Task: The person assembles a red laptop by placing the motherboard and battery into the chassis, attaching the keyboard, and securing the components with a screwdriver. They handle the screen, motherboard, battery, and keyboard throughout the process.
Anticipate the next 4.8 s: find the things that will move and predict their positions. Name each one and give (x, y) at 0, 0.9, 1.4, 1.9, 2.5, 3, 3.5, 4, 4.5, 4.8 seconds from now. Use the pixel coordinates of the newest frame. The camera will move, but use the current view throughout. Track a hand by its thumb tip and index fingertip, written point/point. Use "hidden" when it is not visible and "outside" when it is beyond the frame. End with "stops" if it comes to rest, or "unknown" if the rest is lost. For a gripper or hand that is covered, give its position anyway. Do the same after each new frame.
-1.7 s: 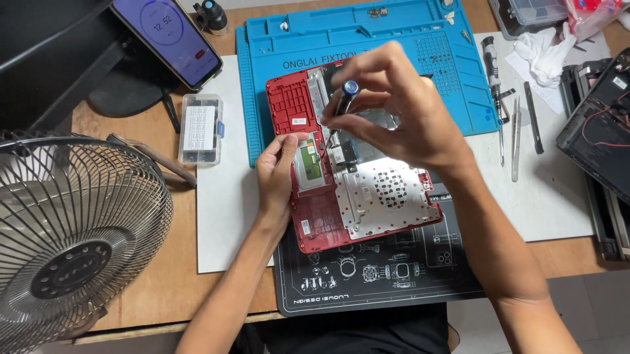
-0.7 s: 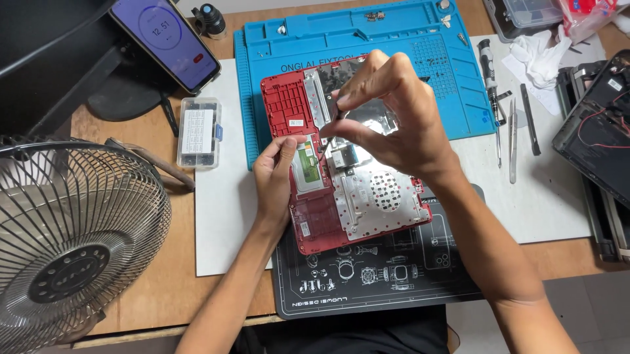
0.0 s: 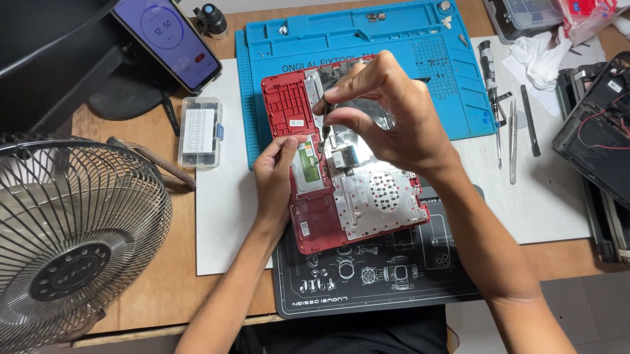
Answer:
black screwdriver with blue cap: (326, 118) (339, 91) (337, 93) (353, 80) (351, 86) (348, 86) (347, 87) (351, 109) (336, 148) (333, 149)
left hand: (293, 139)/(306, 142) (297, 142)/(317, 145) (296, 142)/(317, 147) (306, 145)/(315, 139) (312, 148)/(314, 140) (307, 145)/(313, 139) (303, 143)/(308, 137) (293, 139)/(301, 122) (288, 139)/(297, 122) (288, 139)/(296, 122)
right hand: (328, 120)/(339, 96) (347, 78)/(357, 49) (344, 79)/(354, 52) (364, 59)/(383, 35) (359, 63)/(380, 40) (354, 66)/(371, 42) (351, 70)/(386, 45) (355, 103)/(364, 78) (334, 160)/(336, 133) (329, 166)/(337, 136)

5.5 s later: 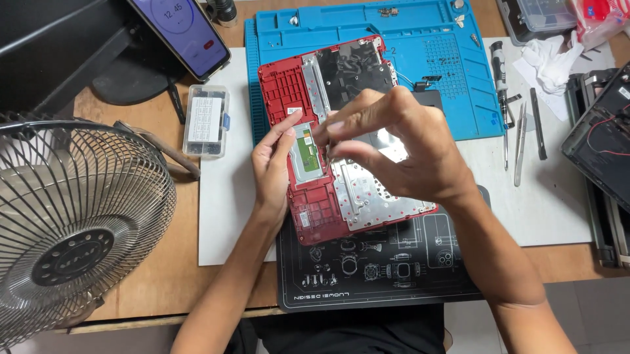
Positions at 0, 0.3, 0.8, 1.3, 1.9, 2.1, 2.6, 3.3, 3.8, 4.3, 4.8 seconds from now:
red laptop keyboard top case: (346, 141) (346, 141) (344, 142) (343, 140) (325, 138) (330, 147) (322, 175) (373, 208) (376, 166) (383, 143) (395, 106)
black screwdriver with blue cap: (329, 147) (336, 141) (344, 147) (329, 146) (515, 145) (509, 165) (542, 198) stops
left hand: (292, 131)/(300, 113) (293, 131)/(301, 114) (292, 132)/(301, 119) (289, 131)/(289, 106) (275, 123)/(236, 88) (278, 132)/(248, 99) (270, 181)/(259, 163) (271, 245)/(294, 227) (278, 196)/(293, 177) (277, 178)/(296, 161) (273, 130)/(274, 140)
right hand: (329, 161)/(359, 119) (330, 163)/(350, 130) (333, 171)/(358, 138) (329, 155)/(346, 123) (471, 113)/(476, 88) (478, 154)/(479, 135) (475, 198)/(463, 176) (461, 231)/(450, 196) (456, 176)/(447, 151) (483, 181)/(480, 135) (509, 104)/(501, 91)

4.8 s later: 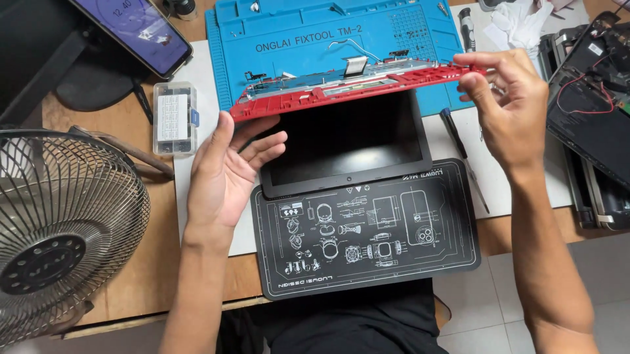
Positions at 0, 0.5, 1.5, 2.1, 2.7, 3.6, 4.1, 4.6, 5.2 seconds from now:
red laptop keyboard top case: (349, 85) (345, 114) (342, 129) (342, 130) (343, 128) (326, 130) stops
left hand: (228, 120)/(232, 131) (251, 170)/(239, 145) (283, 79)/(283, 66) (275, 71)/(277, 71) (254, 83)/(257, 60) (240, 75)/(247, 71) (246, 72)/(251, 71) stops
right hand: (465, 72)/(459, 60) (443, 144)/(444, 122) (420, 174)/(421, 153) (418, 174)/(420, 154) (404, 175)/(420, 149) (415, 203)/(413, 177) outside outside (481, 130)/(474, 107)

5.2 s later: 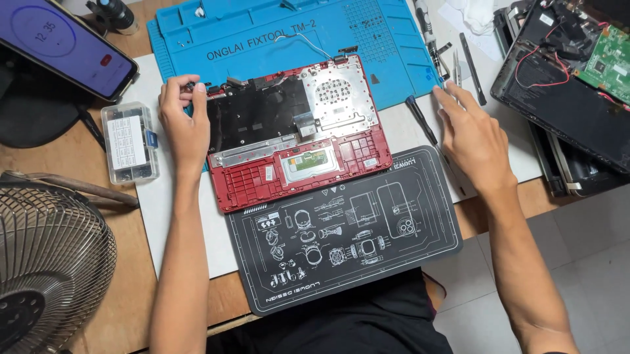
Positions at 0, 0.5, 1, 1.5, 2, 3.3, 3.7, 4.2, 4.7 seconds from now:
small flat ribbon cable: (441, 50) (441, 50) (438, 50) (365, 72) (260, 138) (274, 140) (272, 140) (281, 145) (297, 150)
left hand: (197, 83)/(200, 81) (195, 86)/(198, 80) (194, 86)/(196, 78) (224, 112)/(232, 105) (257, 128)/(264, 117) (280, 142)/(274, 123) (274, 140)/(269, 123) (295, 153)/(250, 119) (294, 169)/(286, 155)
right hand: (446, 113)/(437, 90) (438, 103)/(434, 80) (435, 102)/(437, 81) (371, 128)/(362, 100) (311, 157)/(288, 154) (293, 145)/(284, 139) (296, 140)/(286, 133) (293, 144)/(287, 140) (307, 138)/(301, 136)

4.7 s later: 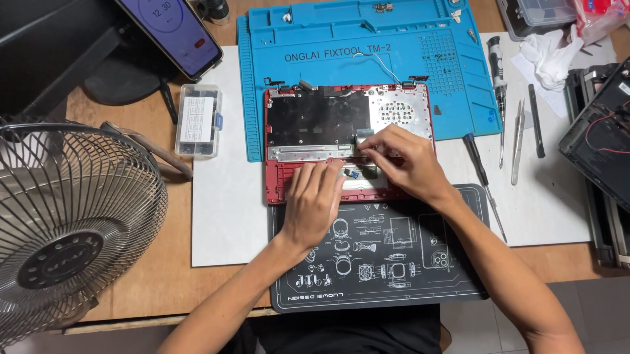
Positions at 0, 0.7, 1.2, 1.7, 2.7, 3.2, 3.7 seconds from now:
small flat ribbon cable: (352, 162) (352, 164) (352, 168) (354, 140) (350, 147) (349, 156) (347, 147)
left hand: (344, 179)/(342, 164) (334, 179)/(344, 167) (348, 182)/(359, 180) (360, 188)/(352, 177) (371, 193)/(357, 168) (368, 197)/(358, 177) (370, 197)/(355, 184)
right hand: (366, 153)/(361, 150) (365, 154)/(362, 152) (361, 164)/(355, 156) (369, 144)/(362, 132) (366, 150)/(359, 142) stops

